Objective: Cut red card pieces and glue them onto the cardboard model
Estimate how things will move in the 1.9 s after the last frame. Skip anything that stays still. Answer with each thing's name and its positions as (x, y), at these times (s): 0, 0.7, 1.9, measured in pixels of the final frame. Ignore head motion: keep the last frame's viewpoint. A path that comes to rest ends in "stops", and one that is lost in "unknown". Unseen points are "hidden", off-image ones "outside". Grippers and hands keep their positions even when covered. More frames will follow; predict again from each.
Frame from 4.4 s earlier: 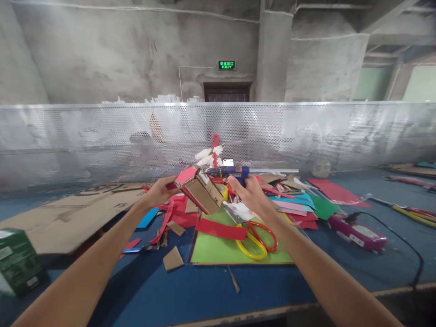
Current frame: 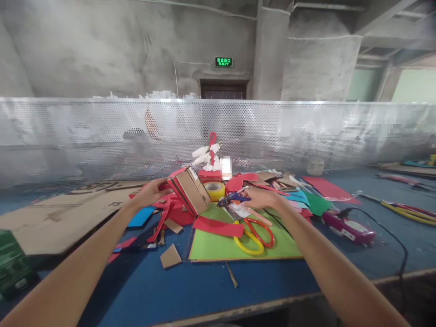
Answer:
red card strip: (218, 227) (201, 223) (211, 228)

